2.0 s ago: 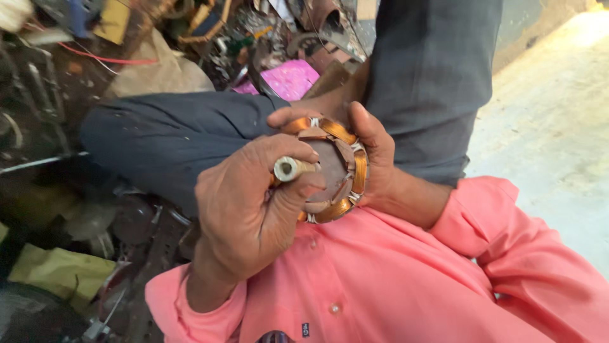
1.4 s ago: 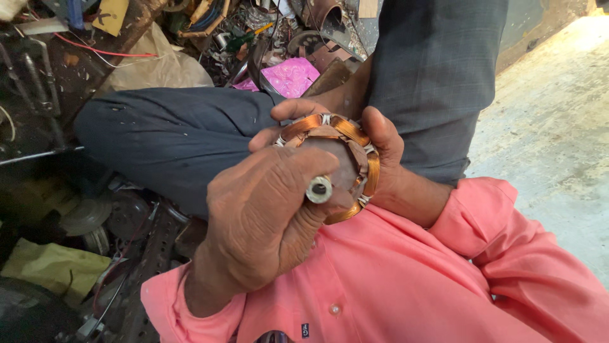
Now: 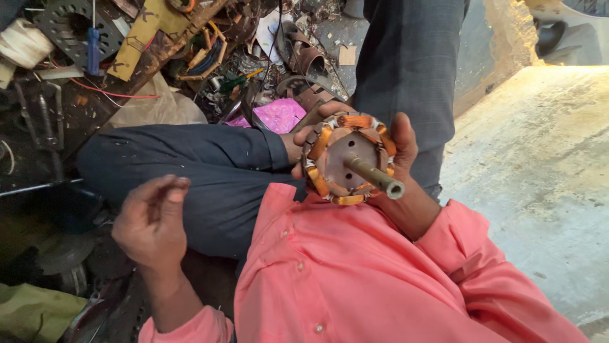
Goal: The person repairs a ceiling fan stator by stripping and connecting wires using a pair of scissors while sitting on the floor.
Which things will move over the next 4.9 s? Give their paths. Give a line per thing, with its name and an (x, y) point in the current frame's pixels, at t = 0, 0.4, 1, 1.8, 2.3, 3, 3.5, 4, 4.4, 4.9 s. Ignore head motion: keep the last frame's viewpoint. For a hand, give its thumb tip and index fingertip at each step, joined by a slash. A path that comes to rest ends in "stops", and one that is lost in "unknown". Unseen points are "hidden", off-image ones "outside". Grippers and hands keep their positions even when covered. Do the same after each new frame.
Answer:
fan stator with copper coils and shaft: (349, 159) (337, 157) (281, 196) (281, 191) (283, 200) (256, 172) (242, 153) (256, 184) (195, 186) (201, 184)
left hand: (178, 190)/(169, 182) (240, 199)/(209, 167) (247, 192)/(256, 174) (249, 190)/(260, 175) (250, 187)/(263, 172) (273, 134)/(281, 135) (315, 125)/(316, 132) (330, 122)/(328, 130) (333, 121)/(329, 129) (336, 125)/(332, 132)
right hand: (410, 114)/(327, 106) (386, 119)/(317, 112) (361, 161)/(311, 136) (346, 181)/(315, 131) (347, 211)/(325, 138) (300, 235)/(307, 218) (322, 225)/(326, 168) (363, 233)/(361, 109) outside (460, 114)/(375, 81)

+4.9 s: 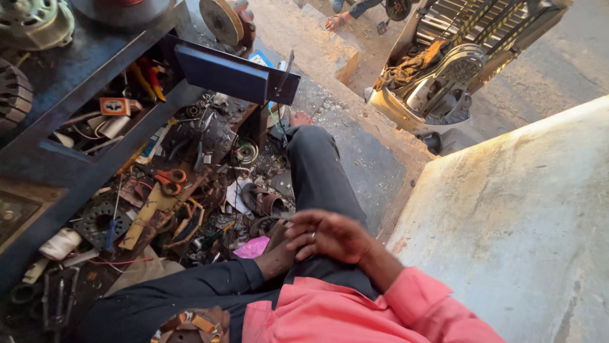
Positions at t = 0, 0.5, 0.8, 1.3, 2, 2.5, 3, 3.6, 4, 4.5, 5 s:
fan stator with copper coils and shaft: (188, 330) (181, 322) (178, 318) (182, 318) (216, 315) (237, 337) (253, 324) (253, 305) outside outside outside
long yellow insulation paper strip: (152, 207) (152, 207) (152, 207) (152, 207) (152, 207) (152, 207) (152, 207) (152, 207) (152, 207) (152, 207) (158, 196)
left hand: (302, 245)/(301, 252) (300, 248)/(299, 255) (301, 248)/(299, 256) (301, 248)/(298, 256) (280, 263)/(287, 269) (217, 328)/(235, 326) (227, 315)/(243, 313) (223, 283)/(226, 276) (133, 254)/(126, 256) (133, 251)/(122, 254) (128, 252)/(120, 253)
right hand: (337, 214)/(290, 207) (330, 209)/(292, 201) (330, 209)/(291, 201) (331, 208)/(293, 199) (344, 207)/(304, 191) (329, 201)/(307, 195) outside/(204, 292) outside/(222, 267) outside outside outside

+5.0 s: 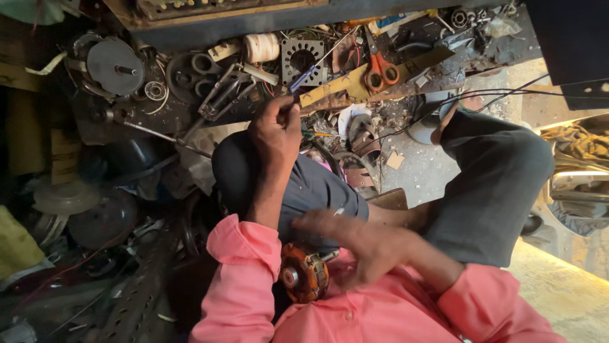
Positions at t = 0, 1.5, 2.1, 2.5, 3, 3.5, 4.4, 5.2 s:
fan stator with copper coils and shaft: (304, 272) (304, 272) (304, 272) (304, 272) (304, 272) (304, 272) (319, 263) (394, 279)
orange-handled scissors: (378, 67) (314, 136) (315, 140) (320, 139) hidden hidden hidden hidden
small piece of insulation paper: hidden hidden hidden hidden hidden (269, 260) (271, 279) (409, 337)
left hand: (296, 106)/(290, 101) (289, 102)/(284, 90) (291, 104)/(288, 96) (298, 108)/(293, 101) (280, 159)/(276, 152) (261, 262)/(256, 256) (262, 283)/(259, 280) (392, 341)/(400, 336)
right hand: (334, 289)/(297, 225) (318, 150)/(304, 124) (319, 155)/(305, 130) (326, 152)/(313, 126) (362, 116)/(367, 84) (350, 176)/(357, 119) (340, 316)/(312, 227) outside/(411, 232)

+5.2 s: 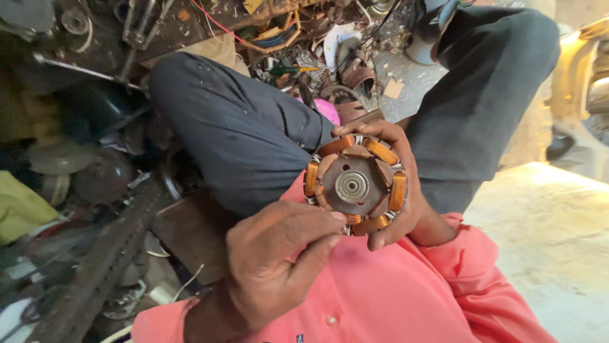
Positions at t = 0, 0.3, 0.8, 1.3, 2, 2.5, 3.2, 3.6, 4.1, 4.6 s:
fan stator with copper coils and shaft: (355, 184) (358, 185) (354, 180) (351, 177) (326, 175) (269, 209) (278, 205) stops
orange-handled scissors: hidden hidden hidden hidden hidden outside outside outside (280, 164) (269, 163)
small piece of insulation paper: (346, 227) (353, 223) hidden hidden hidden (244, 154) hidden hidden (250, 126) (261, 127)
left hand: (331, 234)/(333, 225) (338, 226)/(343, 216) (345, 222)/(348, 213) (350, 220)/(353, 208) (300, 198)/(298, 179) (247, 162)/(243, 146) (244, 150)/(244, 141) (235, 145)/(232, 134) (242, 126)/(235, 118) (253, 130)/(239, 122)
right hand: (375, 248)/(364, 124) (376, 248)/(370, 126) (376, 241)/(371, 121) (374, 238)/(366, 119) (345, 227)/(327, 132) (283, 249)/(241, 183) outside outside (303, 186)/(285, 144) (292, 183)/(273, 146)

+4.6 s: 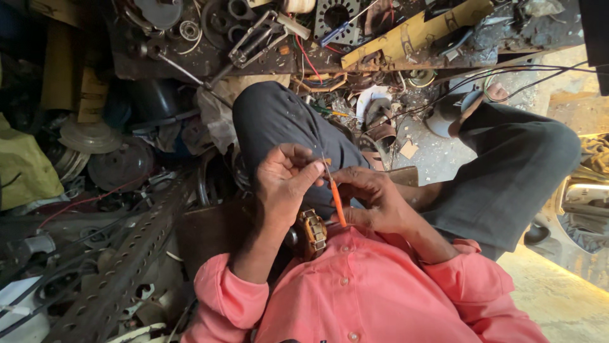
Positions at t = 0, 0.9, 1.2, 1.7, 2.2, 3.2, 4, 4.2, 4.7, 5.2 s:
fan stator with copper coils and shaft: (307, 234) (307, 234) (307, 234) (307, 234) (307, 229) (321, 213) (377, 278) (373, 276) (370, 273) (366, 268)
orange-handled scissors: (336, 195) (342, 200) (426, 62) (440, 43) (454, 23) hidden hidden hidden hidden hidden
small piece of insulation paper: (325, 162) hidden hidden hidden hidden (304, 244) hidden hidden hidden hidden
left hand: (319, 163)/(308, 154) (311, 151)/(310, 141) (298, 89)/(297, 83) (297, 51)/(305, 34) (299, 52)/(307, 46) (296, 245)/(299, 240) (392, 300)/(414, 291) (397, 303)/(419, 293) (392, 312)/(414, 301) (393, 315)/(409, 298)
right hand: (342, 216)/(330, 180) (343, 220)/(330, 191) (416, 86)/(429, 68) (440, 31)/(449, 14) (337, 258)/(320, 186) (333, 264)/(317, 187) (417, 333)/(405, 232) (415, 332)/(403, 232) (414, 328)/(402, 231) (409, 323)/(400, 230)

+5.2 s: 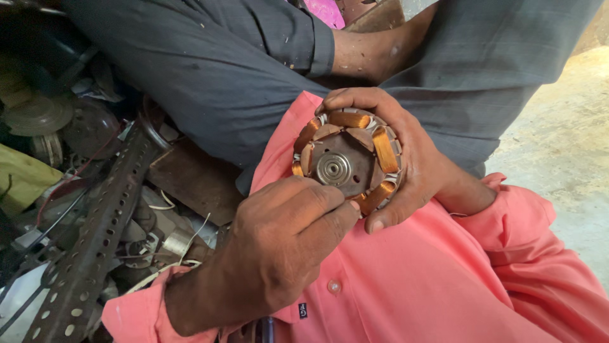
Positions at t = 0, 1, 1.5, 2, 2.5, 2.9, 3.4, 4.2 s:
fan stator with copper coils and shaft: (346, 162) (345, 161) (347, 160) (344, 161) (343, 162) (346, 161) (353, 163) (462, 97)
left hand: (334, 237)/(353, 207) (331, 223)/(342, 208) (326, 226)/(343, 209) (335, 237)/(357, 206) (345, 242)/(351, 220) (318, 229)/(338, 203) (293, 215)/(296, 204) (299, 81)/(299, 82)
right hand: (374, 231)/(340, 107) (377, 231)/(336, 99) (376, 228)/(334, 100) (373, 233)/(334, 101) (372, 231)/(341, 108) (383, 228)/(334, 102) (393, 226)/(335, 103) (496, 166)/(475, 30)

